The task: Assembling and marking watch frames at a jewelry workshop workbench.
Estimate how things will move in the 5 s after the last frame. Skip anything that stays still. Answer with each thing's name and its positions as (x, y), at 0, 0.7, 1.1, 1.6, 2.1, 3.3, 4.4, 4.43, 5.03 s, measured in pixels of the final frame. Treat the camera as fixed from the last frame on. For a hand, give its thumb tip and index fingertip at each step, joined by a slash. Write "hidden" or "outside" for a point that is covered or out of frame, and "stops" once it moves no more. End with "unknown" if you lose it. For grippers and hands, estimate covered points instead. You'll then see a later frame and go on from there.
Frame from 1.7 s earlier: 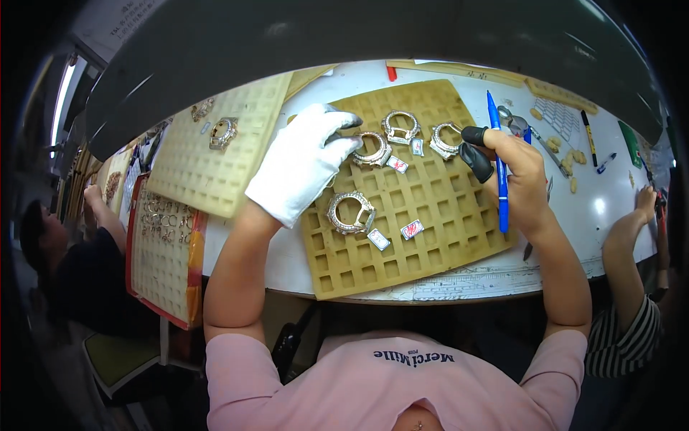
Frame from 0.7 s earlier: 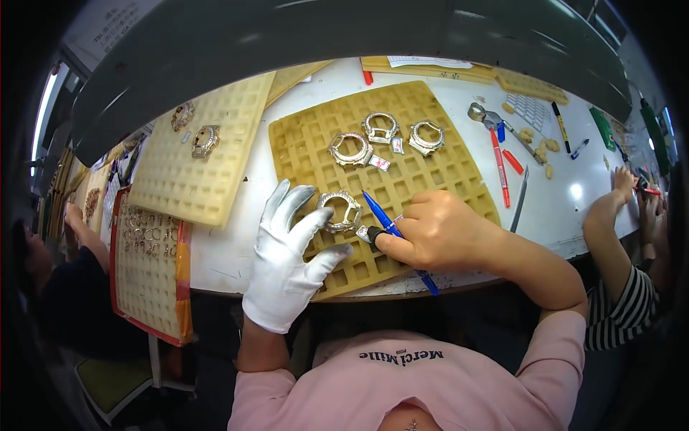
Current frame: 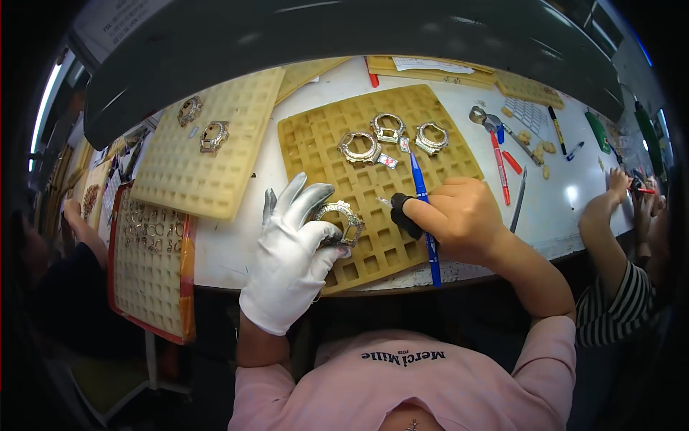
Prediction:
blue marker pen: (426, 218) (451, 211) (496, 188) (446, 187) stops
sheet of label stickers: (526, 114) (526, 114) (526, 114) (526, 114) (526, 114) (559, 195) (539, 237) stops
clear ballpoint pen with blue cap: (575, 151) (575, 151) (575, 151) (575, 151) (575, 151) (575, 151) hidden hidden (565, 137)
left hand: (341, 253)/(334, 240) (343, 255)/(338, 238) (338, 234)/(325, 208) (387, 260)/(384, 241) (460, 301)/(470, 289) (467, 294)/(482, 276) (489, 285)/(519, 263) (489, 286)/(520, 263) (498, 286)/(522, 263)
right hand: (421, 218)/(417, 213) (444, 219)/(435, 201) (486, 194)/(482, 170) (527, 159)/(520, 144) (549, 146)/(545, 137) (581, 220)/(585, 213) (556, 147)/(553, 142) (562, 142)/(559, 137) (577, 141)/(576, 135)

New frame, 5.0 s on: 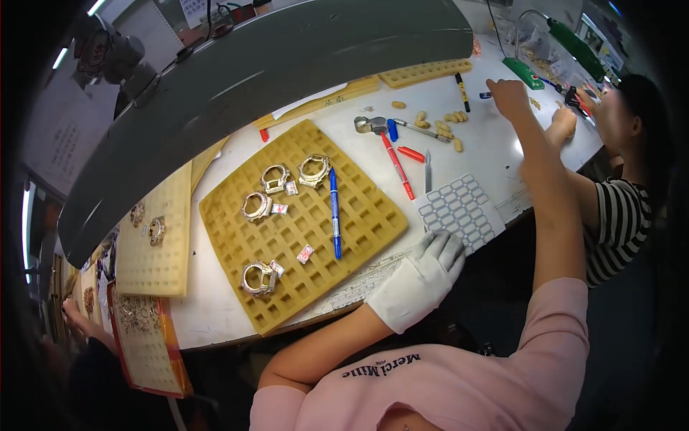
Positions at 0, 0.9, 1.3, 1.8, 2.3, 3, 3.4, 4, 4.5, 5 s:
clear ballpoint pen with blue cap: (488, 95) (493, 197) (504, 190) stops
left hand: (443, 280)/(462, 248) (456, 281)/(466, 247) (456, 275)/(464, 251) (459, 273)/(463, 251) (456, 273)/(463, 250) stops
right hand: (499, 92)/(495, 87) (452, 209)/(444, 194) (444, 221)/(455, 214) (443, 223)/(454, 214) (443, 223)/(455, 215) (444, 224)/(455, 216) (445, 222)/(455, 216) (448, 220)/(457, 213) (450, 216)/(460, 212) (452, 214)/(459, 211)

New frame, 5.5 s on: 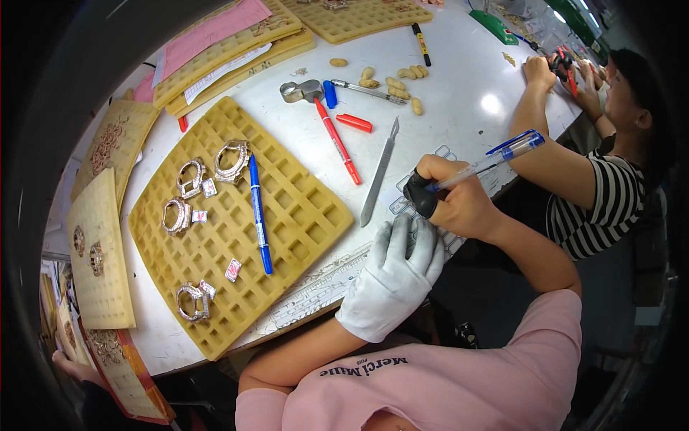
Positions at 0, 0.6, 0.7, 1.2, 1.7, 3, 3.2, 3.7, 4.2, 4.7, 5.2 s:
sheet of label stickers: (434, 196) (434, 196) (434, 196) (434, 196) (434, 196) (434, 202) (434, 203) (446, 214) (386, 252) (321, 294) (279, 300)
clear ballpoint pen with blue cap: (480, 165) (480, 164) (481, 164) (481, 164) (488, 194) (427, 219) (480, 212) (484, 277) (472, 282) (389, 319) (351, 342)
small white label sticker: hidden hidden hidden hidden hidden hidden hidden hidden hidden (281, 289) (253, 304)
right hand: (414, 197)/(424, 191) (413, 199)/(424, 194) (413, 197)/(425, 193) (414, 195)/(426, 190) (416, 182)/(407, 171) (428, 192)/(401, 174) (441, 206)/(432, 174) (462, 244)/(471, 241) (427, 266)/(411, 248) (343, 287)/(327, 278) (314, 309)/(299, 300)

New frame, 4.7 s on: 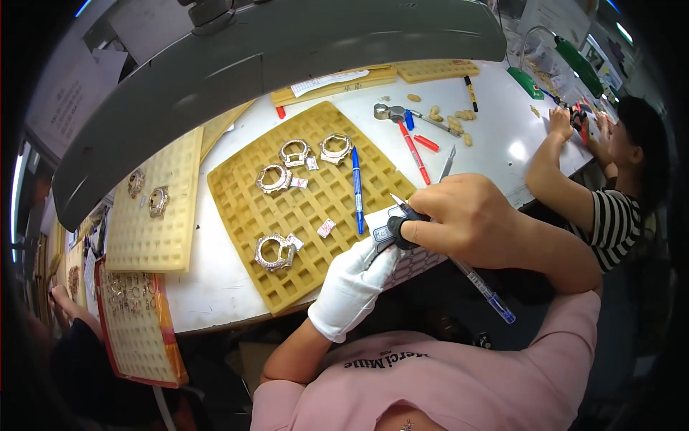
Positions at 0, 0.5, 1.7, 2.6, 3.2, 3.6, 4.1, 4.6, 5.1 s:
sheet of label stickers: (409, 242) (374, 247) (361, 260) (378, 261) (422, 299) (420, 299) (363, 263) (460, 151) (485, 160)
clear ballpoint pen with blue cap: (458, 262) (427, 283) (418, 281) (442, 250) (376, 213) (381, 208) (471, 198) (515, 132) (444, 152)
red marker cap: (426, 143) (426, 143) (426, 143) (426, 143) (426, 143) (426, 143) (426, 143) (419, 136) (411, 129)
small white label sticker: (382, 234) (356, 246) (347, 244) (348, 236) (319, 175) stops
left hand: (395, 251)/(400, 230) (370, 260)/(373, 248) (361, 261)/(366, 244) (370, 267)/(380, 248) (400, 325)/(409, 311) (398, 319)/(405, 311) (340, 285)/(348, 263) (376, 240)/(363, 204) (409, 192)/(411, 182)
right hand: (426, 239)/(419, 227) (399, 257)/(392, 246) (385, 254)/(394, 246) (396, 233)/(382, 219) (355, 182)/(341, 173) (356, 179)/(340, 176) (397, 221)/(381, 207) (473, 124)/(463, 109) (435, 128)/(423, 118)

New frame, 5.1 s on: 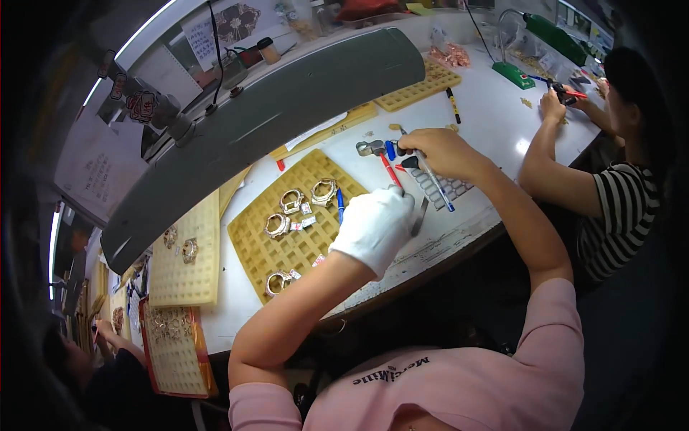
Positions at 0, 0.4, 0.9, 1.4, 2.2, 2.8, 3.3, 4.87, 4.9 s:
clear ballpoint pen with blue cap: (431, 175) (411, 182) (432, 123) (435, 122) (433, 139) (430, 124) (394, 179) (421, 200) (422, 198)
red marker pen: (392, 173) (384, 166) (381, 155) (356, 153) (362, 163) (379, 116) (375, 137) stops
red marker cap: (393, 161) (389, 157) (399, 127) (395, 128) (386, 151) (400, 120) hidden (405, 138) (405, 138)
blue marker cap: (390, 150) (390, 150) (390, 150) (390, 150) (390, 150) (390, 150) hidden (370, 201) (371, 200)
left hand: (395, 221)/(396, 212) (397, 199)/(394, 196) (362, 172)/(366, 164) (336, 170)/(336, 161) (347, 181)/(348, 166) (350, 210)/(329, 192) (352, 243)/(337, 217) (330, 231)/(339, 210) (331, 230)/(339, 208)
right hand: (418, 154)/(405, 147) (398, 165)/(391, 154) (410, 119)/(401, 110) (405, 120)/(396, 110) (394, 147)/(383, 142) (408, 122)/(399, 114) (392, 158)/(387, 142) (387, 195)/(377, 192) (387, 193)/(377, 190)

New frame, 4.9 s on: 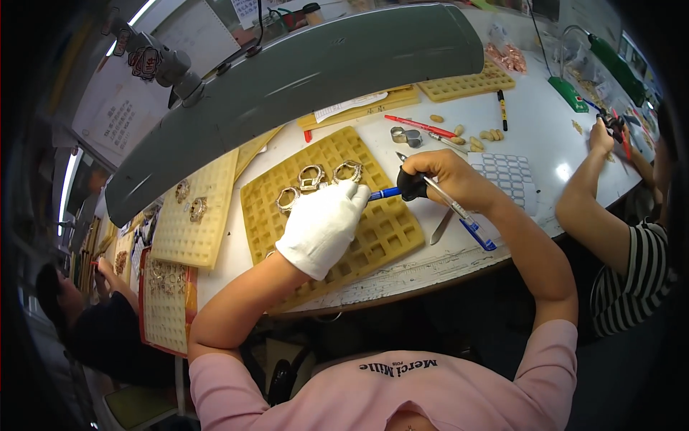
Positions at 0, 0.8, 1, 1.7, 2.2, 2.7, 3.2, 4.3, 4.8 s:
blue marker pen: (375, 196) (400, 175) stops
clear ballpoint pen with blue cap: (449, 201) (429, 179) stops
blue marker cap: (393, 192) (369, 160) stops
silver jeweled watch frame: (198, 209) (198, 209) (200, 205) (209, 187) (307, 203) (321, 203) (320, 202) (327, 201) (318, 207)
left hand: (344, 215)/(357, 193) (324, 179)/(305, 149) (230, 185)/(208, 172) (225, 190)/(203, 163) (326, 220)/(302, 172) (323, 231)/(315, 192) (323, 227)/(314, 193) (315, 218)/(318, 189) (317, 214)/(320, 198)
right hand: (412, 188)/(401, 183) (458, 139)/(439, 119) (458, 140)/(440, 120) (428, 145)/(409, 131) (331, 191)/(332, 202) (345, 190)/(339, 199) (344, 192)/(337, 194) (344, 227)/(346, 193) (336, 219)/(336, 204)

